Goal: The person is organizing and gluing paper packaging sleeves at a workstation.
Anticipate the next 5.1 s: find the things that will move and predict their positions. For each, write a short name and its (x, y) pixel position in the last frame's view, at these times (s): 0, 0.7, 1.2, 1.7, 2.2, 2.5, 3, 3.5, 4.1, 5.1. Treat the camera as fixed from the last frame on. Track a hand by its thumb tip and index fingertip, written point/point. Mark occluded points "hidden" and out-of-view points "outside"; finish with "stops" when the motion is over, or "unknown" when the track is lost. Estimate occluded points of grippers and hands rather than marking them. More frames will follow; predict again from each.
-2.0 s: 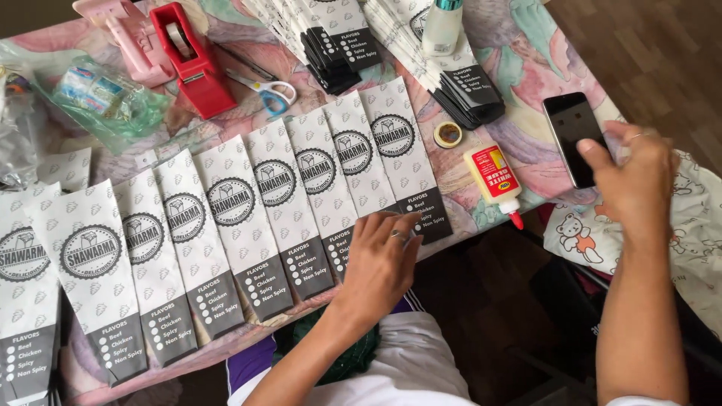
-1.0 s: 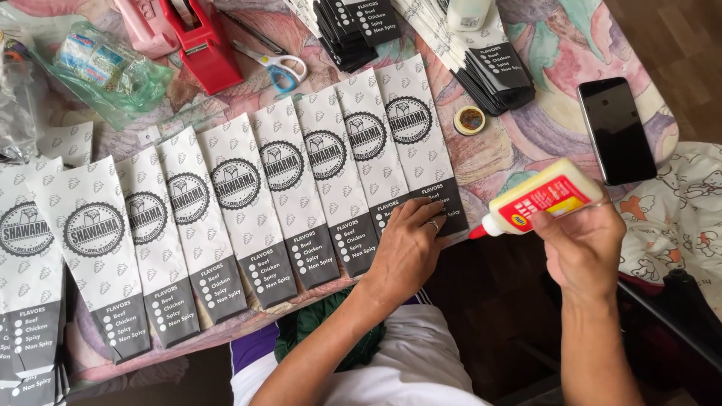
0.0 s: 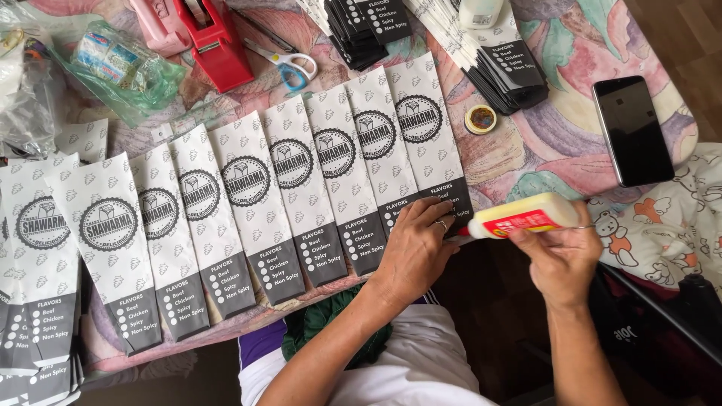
white glue bottle with red tip: (525, 218) (556, 216) (523, 221) (517, 221) (544, 222) (493, 229) (469, 238) (482, 239) (518, 233) (428, 249)
left hand: (455, 246)/(452, 218) (456, 233)/(453, 219) (429, 232)/(452, 217) (430, 231)/(451, 217) (409, 229)/(409, 227) (416, 257)/(409, 239) (414, 272)/(409, 243) (409, 246)/(410, 238) (388, 244)/(409, 232) (371, 286)/(358, 258)
right hand: (513, 231)/(541, 208) (544, 227)/(582, 207) (513, 234)/(545, 212) (510, 233)/(540, 211) (538, 235)/(564, 207) (487, 241)/(511, 218) (463, 251)/(490, 223) (475, 250)/(497, 231) (512, 244)/(543, 212) (431, 263)/(451, 236)

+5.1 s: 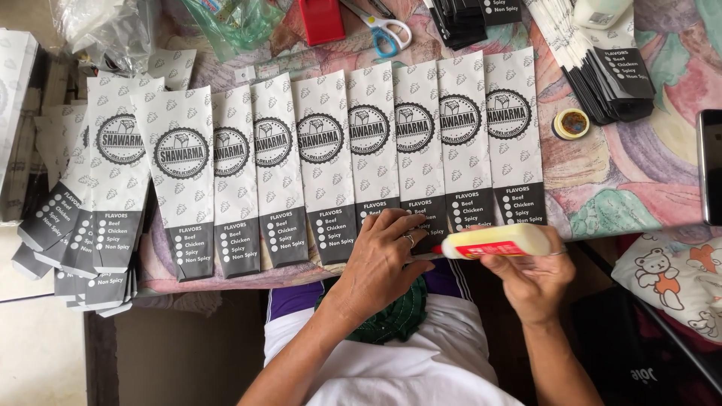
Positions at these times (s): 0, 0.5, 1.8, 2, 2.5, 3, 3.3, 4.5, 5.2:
white glue bottle with red tip: (495, 244) (484, 248) (421, 249) (433, 248) (443, 251) (468, 249) (471, 239) (408, 240) (384, 248)
left hand: (429, 267)/(423, 237) (416, 239)/(423, 239) (382, 275)/(378, 252) (385, 271)/(382, 250) (381, 250)/(380, 248) (360, 245)/(383, 239) (360, 240)/(380, 235) (329, 267)/(329, 243) (312, 255)/(330, 246)
right hand: (494, 257)/(521, 236) (467, 260)/(494, 234) (405, 265)/(425, 236) (420, 263)/(442, 234) (433, 265)/(456, 239) (461, 261)/(485, 242) (467, 251)/(494, 232) (407, 258)/(426, 231) (377, 264)/(398, 237)

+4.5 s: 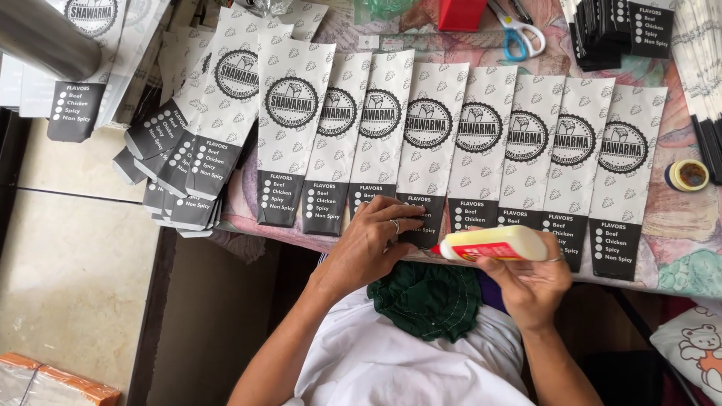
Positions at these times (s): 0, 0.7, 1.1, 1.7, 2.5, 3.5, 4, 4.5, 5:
white glue bottle with red tip: (493, 245) (473, 246) (495, 240) (417, 226) (432, 232) (409, 229) (416, 221) (356, 216) (384, 221)
left hand: (412, 249)/(421, 227) (400, 233)/(421, 230) (386, 220)/(399, 214) (359, 250)/(367, 227) (364, 239)/(365, 223) (340, 225)/(365, 222) (310, 218)/(315, 214) (303, 247)/(311, 218) (308, 234)/(310, 219)
right hand: (488, 262)/(515, 241) (462, 259)/(491, 239) (487, 252)/(516, 234) (408, 242)/(431, 220) (424, 249)/(451, 226) (398, 246)/(423, 222) (405, 238)/(435, 214) (346, 236)/(367, 210) (376, 239)/(398, 212)

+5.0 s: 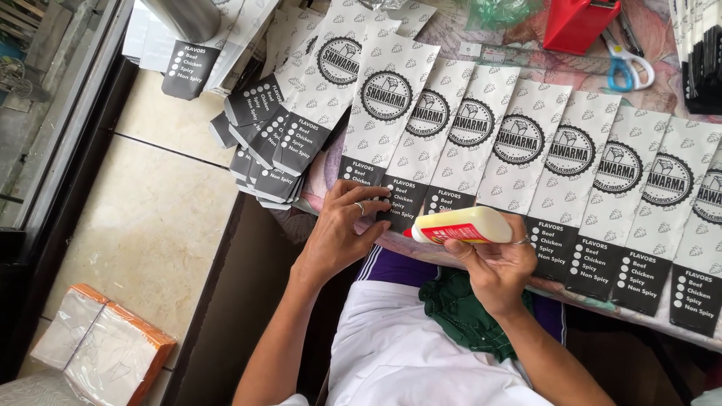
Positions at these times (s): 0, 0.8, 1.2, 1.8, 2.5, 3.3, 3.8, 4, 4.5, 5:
white glue bottle with red tip: (463, 227) (450, 226) (448, 215) (367, 190) (365, 193) (398, 202) (387, 203) (368, 197) (375, 198) (379, 199)
left hand: (385, 225)/(391, 211) (370, 212)/(390, 210) (341, 192)/(345, 187) (329, 219)/(339, 194) (330, 221)/(336, 195) (340, 214)/(336, 190) (329, 212)/(335, 191) stops
right hand: (451, 243)/(479, 220) (436, 241)/(462, 223) (436, 232)/(467, 210) (352, 207)/(375, 185) (352, 209)/(375, 187) (389, 221)/(413, 196) (370, 221)/(395, 198) (354, 214)/(379, 191) (364, 217)/(387, 193) (369, 218)/(391, 195)

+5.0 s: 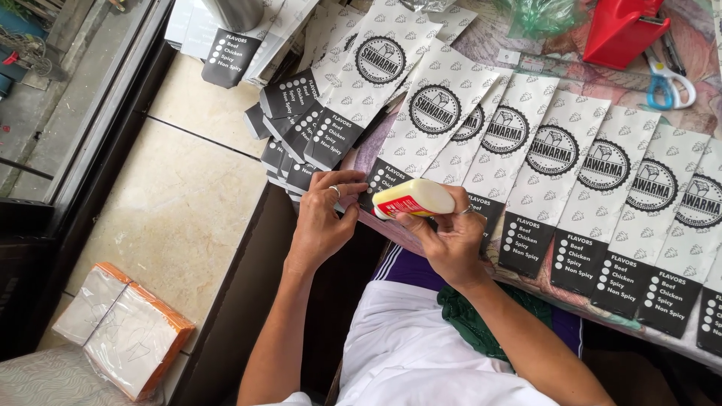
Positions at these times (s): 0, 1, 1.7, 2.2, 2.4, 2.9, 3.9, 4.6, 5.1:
white glue bottle with red tip: (413, 200) outside outside stops
shawarma paper sleeve: (714, 288) (714, 288) outside outside outside outside outside outside outside
left hand: (354, 208)/(368, 190) (589, 236)/(623, 224) outside outside outside/(721, 342) (702, 335)/(707, 331) (692, 338)/(698, 327) (690, 337)/(693, 326) outside/(717, 325)
right hand: (400, 218)/(424, 196) outside outside outside outside outside outside outside outside

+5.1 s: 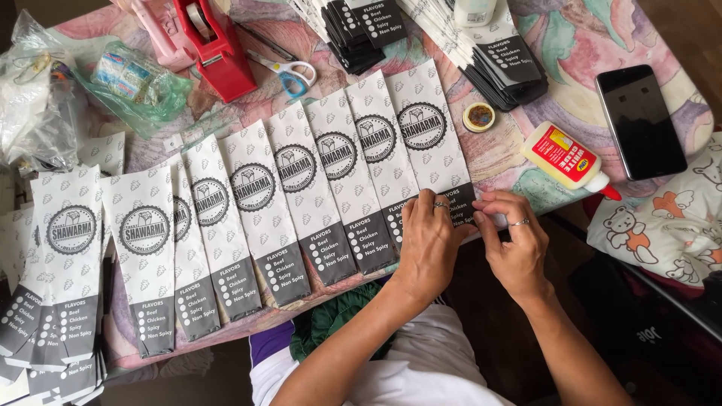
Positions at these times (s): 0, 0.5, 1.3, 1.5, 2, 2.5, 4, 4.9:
shawarma paper sleeve: (386, 164) (386, 164) (395, 167) (393, 165) (394, 165) (393, 164) (410, 154) (421, 148)
left hand: (473, 230)/(450, 220) (447, 262)/(439, 253) (400, 265)/(410, 259) (401, 256)/(410, 257) (412, 250)/(401, 255) (428, 245)/(405, 243) (375, 277)/(366, 263) (385, 273)/(378, 268)
right hand: (473, 207)/(482, 211) (480, 216)/(468, 206) (442, 248)/(437, 243) (442, 243)/(435, 242) (415, 237)/(435, 229) (427, 231)/(433, 232) (427, 239)/(424, 217) (401, 263)/(396, 261)

